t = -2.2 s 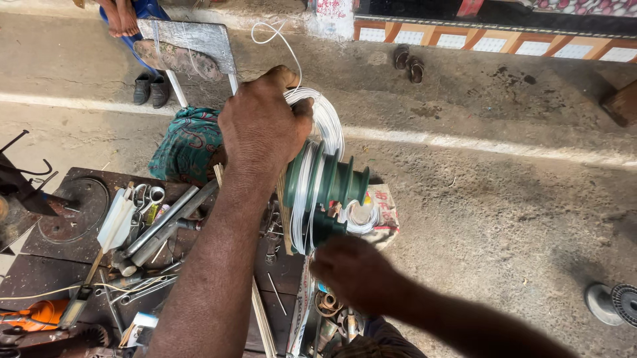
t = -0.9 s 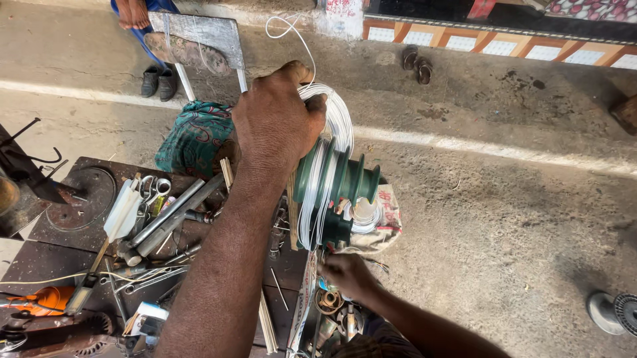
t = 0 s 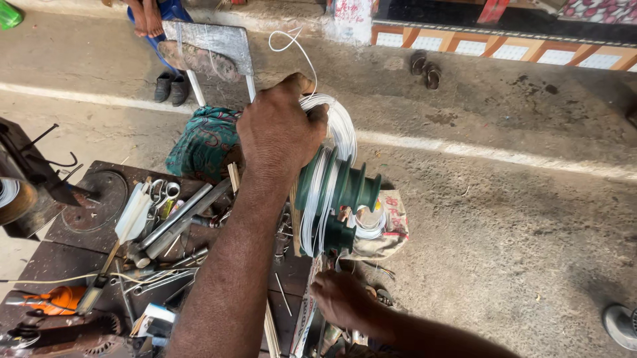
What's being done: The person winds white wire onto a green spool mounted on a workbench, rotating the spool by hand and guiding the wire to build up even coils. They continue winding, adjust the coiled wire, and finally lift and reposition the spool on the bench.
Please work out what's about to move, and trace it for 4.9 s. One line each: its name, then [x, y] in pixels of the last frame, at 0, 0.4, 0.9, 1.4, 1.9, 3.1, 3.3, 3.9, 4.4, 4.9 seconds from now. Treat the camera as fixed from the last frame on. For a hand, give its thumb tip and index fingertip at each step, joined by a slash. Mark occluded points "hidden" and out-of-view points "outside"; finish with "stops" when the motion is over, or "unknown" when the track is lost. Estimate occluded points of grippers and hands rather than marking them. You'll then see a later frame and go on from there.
right hand: [320, 291]/[321, 289] [357, 140]/[368, 142] [311, 292]/[320, 299] [342, 199]/[343, 183] [340, 193]/[351, 194] [331, 229]/[334, 230] [308, 293]/[316, 296] [344, 202]/[344, 202] [337, 202]/[353, 199] [317, 276]/[322, 281]

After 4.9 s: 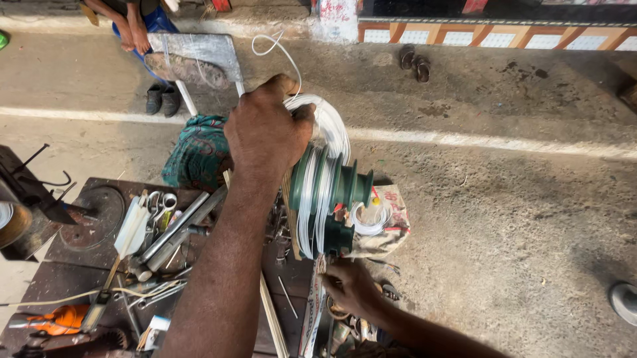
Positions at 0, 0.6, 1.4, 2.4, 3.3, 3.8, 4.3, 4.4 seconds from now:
right hand: [321, 276]/[325, 281] [333, 241]/[347, 234] [327, 231]/[327, 227] [319, 294]/[327, 296] [331, 239]/[339, 238] [332, 256]/[329, 255] [322, 203]/[345, 182] [329, 179]/[354, 162]

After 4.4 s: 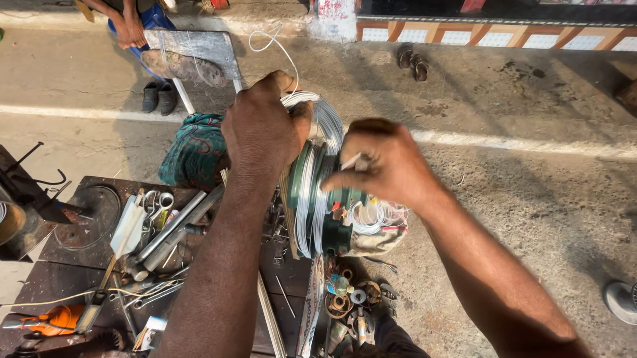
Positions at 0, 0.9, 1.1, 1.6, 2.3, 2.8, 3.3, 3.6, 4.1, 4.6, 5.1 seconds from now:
right hand: [328, 179]/[353, 162] [336, 185]/[347, 191] [349, 143]/[357, 142] [316, 287]/[326, 287] [312, 285]/[317, 286] [337, 188]/[338, 176] [325, 225]/[331, 221] [346, 182]/[340, 180] [340, 205]/[343, 202] [325, 261]/[331, 269] [349, 149]/[354, 148]

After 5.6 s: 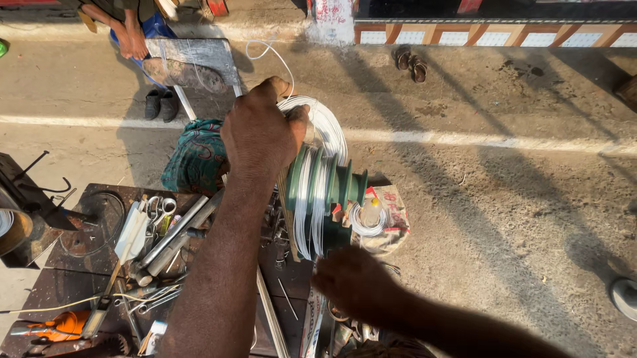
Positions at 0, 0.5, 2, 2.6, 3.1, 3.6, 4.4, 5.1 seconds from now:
right hand: [321, 276]/[323, 277] [335, 207]/[333, 204] [344, 141]/[356, 140] [326, 201]/[337, 199] [321, 274]/[329, 284] [368, 134]/[354, 144] [335, 259]/[329, 245] [329, 325]/[330, 314]

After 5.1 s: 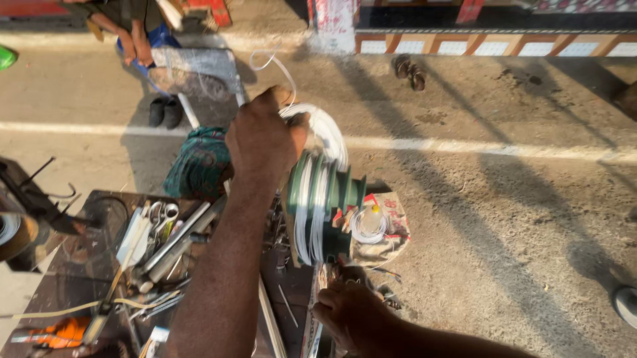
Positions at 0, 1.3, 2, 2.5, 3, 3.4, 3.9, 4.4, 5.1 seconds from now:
right hand: [329, 332]/[331, 320] [316, 218]/[329, 197] [334, 207]/[334, 211] [312, 300]/[322, 300] [344, 167]/[340, 169] [322, 296]/[327, 296] [343, 170]/[342, 170] [323, 292]/[327, 288] [353, 198]/[355, 208]

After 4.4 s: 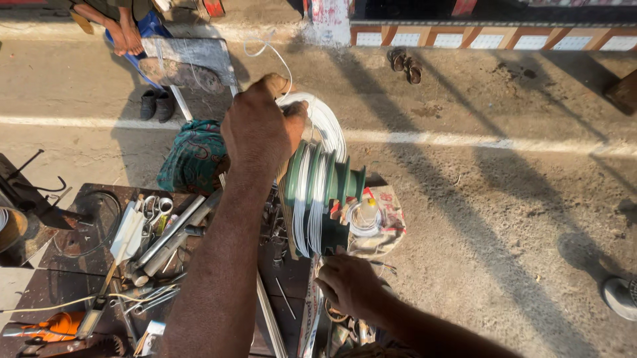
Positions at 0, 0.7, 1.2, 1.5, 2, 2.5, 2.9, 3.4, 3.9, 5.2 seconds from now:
left hand: [304, 106]/[283, 86] [305, 108]/[287, 87] [303, 106]/[282, 86] [303, 108]/[282, 88] [305, 107]/[285, 90] [300, 106]/[281, 85] [300, 107]/[279, 88] [301, 106]/[278, 88] [309, 108]/[288, 87] [314, 106]/[300, 87]
right hand: [320, 284]/[324, 280] [349, 191]/[351, 201] [326, 281]/[334, 286] [349, 196]/[351, 199] [333, 260]/[347, 273] [345, 144]/[354, 145] [337, 261]/[339, 267] [339, 266]/[344, 258] [372, 265]/[350, 256] [389, 260]/[384, 262]

